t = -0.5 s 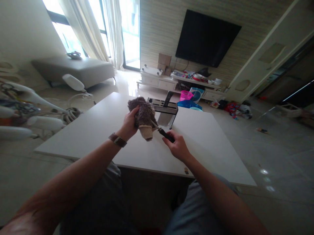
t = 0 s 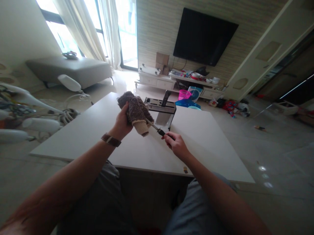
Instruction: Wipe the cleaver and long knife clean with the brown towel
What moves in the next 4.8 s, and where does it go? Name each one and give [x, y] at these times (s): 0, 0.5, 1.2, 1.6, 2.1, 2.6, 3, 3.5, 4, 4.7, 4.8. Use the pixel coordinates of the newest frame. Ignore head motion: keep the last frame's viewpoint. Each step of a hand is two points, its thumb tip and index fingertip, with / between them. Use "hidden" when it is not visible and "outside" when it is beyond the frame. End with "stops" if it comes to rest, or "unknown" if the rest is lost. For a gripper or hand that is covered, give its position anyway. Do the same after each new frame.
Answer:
brown fluffy towel: [136, 112] [143, 118] [152, 126] [136, 113] [146, 120] [154, 133] [152, 128] [135, 113] [142, 121] [154, 133] [154, 132]
right hand: [163, 135]/[162, 140] [164, 132]/[163, 138] [162, 133]/[163, 140] [159, 138]/[161, 141] [162, 134]/[159, 141] [161, 133]/[160, 142] [160, 132]/[162, 141] [158, 140]/[162, 146] [161, 138]/[162, 145] [161, 134]/[163, 139] [160, 134]/[163, 138]

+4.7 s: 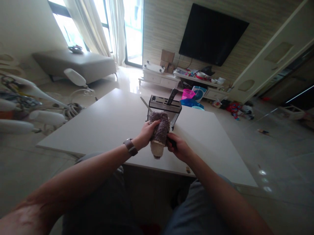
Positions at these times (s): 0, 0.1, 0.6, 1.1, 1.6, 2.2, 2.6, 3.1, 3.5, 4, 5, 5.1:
brown fluffy towel: [159, 132] [159, 131] [146, 114] [152, 121] [158, 128] [159, 130] [144, 117] [144, 114] [162, 135] [164, 135] [140, 113] [139, 114]
long knife-like steel rod with black handle: [161, 128] [161, 127] [158, 126] [156, 128] [162, 126] [162, 126] [158, 127] [157, 123] [165, 129] [166, 129] [155, 128] [155, 127]
left hand: [162, 120]/[161, 123] [162, 119]/[160, 123] [145, 104]/[146, 106] unknown
right hand: [167, 134]/[168, 138] [166, 134]/[168, 138] [166, 136]/[164, 141] [163, 140]/[163, 142] [166, 134]/[165, 141] [164, 134]/[166, 141] [164, 139]/[164, 144] [164, 132]/[164, 137] [165, 129]/[166, 138] [167, 131]/[167, 140] [160, 137]/[161, 142] [160, 137]/[161, 141]

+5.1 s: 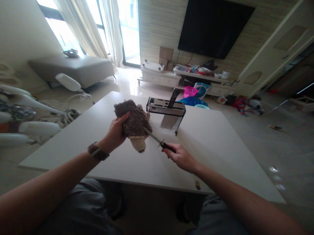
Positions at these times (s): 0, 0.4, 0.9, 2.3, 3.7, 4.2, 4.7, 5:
brown fluffy towel: [135, 123] [136, 124] [157, 148] [148, 133] [140, 123] [163, 152] stops
long knife-like steel rod with black handle: [156, 138] [157, 141] [159, 139] [162, 140] [160, 140] [165, 141] stops
left hand: [131, 113]/[135, 112] [132, 114]/[138, 113] [160, 138]/[161, 135] [148, 122]/[151, 122] [136, 113]/[144, 110] [166, 141]/[167, 140] [164, 140]/[164, 138] [163, 138]/[164, 137]
right hand: [163, 150]/[164, 155] [163, 151]/[166, 154] [164, 147]/[165, 152] [167, 153]/[170, 153] [167, 153]/[171, 153] [167, 152]/[171, 152] [168, 150]/[168, 157] [167, 151]/[168, 156]

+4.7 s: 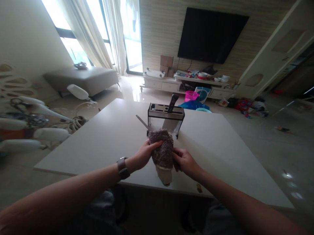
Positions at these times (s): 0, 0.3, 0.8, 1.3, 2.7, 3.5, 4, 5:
brown fluffy towel: [162, 153] [162, 152] [154, 137] [138, 124] [142, 128] [153, 138] [158, 145] [162, 157]
left hand: [164, 142]/[164, 141] [163, 140]/[164, 139] [152, 126]/[153, 125] [135, 116]/[138, 114] [139, 119]/[143, 116] [150, 126]/[153, 127] [159, 133]/[160, 133] [166, 144]/[167, 143]
right hand: [168, 152]/[168, 158] [167, 152]/[168, 158] [170, 150]/[170, 152] [171, 151]/[172, 157] [167, 156]/[166, 161] [167, 152]/[166, 159] [164, 150]/[166, 157] [170, 153]/[175, 170]

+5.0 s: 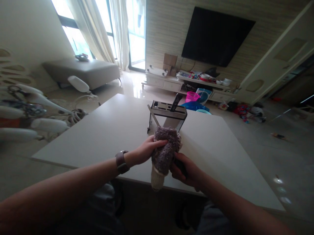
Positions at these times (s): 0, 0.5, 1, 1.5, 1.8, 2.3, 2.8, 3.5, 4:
brown fluffy towel: [164, 154] [158, 141] [143, 123] [147, 126] [165, 153] [164, 146] [147, 126] [141, 122] [159, 139]
long knife-like steel rod with black handle: [168, 146] [163, 138] [162, 142] [165, 143] [170, 144] [168, 141] [163, 140] [164, 141] [167, 139]
left hand: [168, 142]/[170, 141] [160, 129]/[161, 130] [143, 113]/[145, 112] [146, 115]/[152, 116] [168, 140]/[169, 140] [166, 134]/[166, 135] [146, 116]/[149, 115] [140, 113]/[142, 112] [158, 126]/[160, 126]
right hand: [173, 151]/[176, 168] [168, 146]/[169, 153] [171, 153]/[170, 162] [172, 154]/[171, 159] [176, 151]/[176, 159] [174, 146]/[175, 156] [171, 149]/[168, 159] [170, 154]/[174, 157] [173, 152]/[176, 155]

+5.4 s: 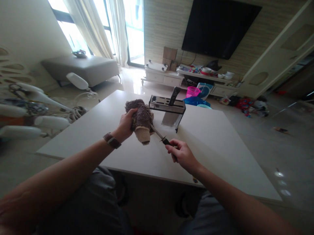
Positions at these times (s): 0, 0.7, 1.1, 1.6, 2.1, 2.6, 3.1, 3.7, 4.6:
brown fluffy towel: [140, 119] [152, 129] [162, 146] [156, 132] [141, 119] [140, 117] [155, 133] [161, 142] hidden
left hand: [138, 109]/[139, 108] [152, 118]/[155, 119] [166, 135]/[166, 134] [157, 121]/[158, 123] [138, 108]/[139, 109] [137, 107]/[140, 107] [155, 122]/[158, 122] [163, 129]/[162, 129] unknown

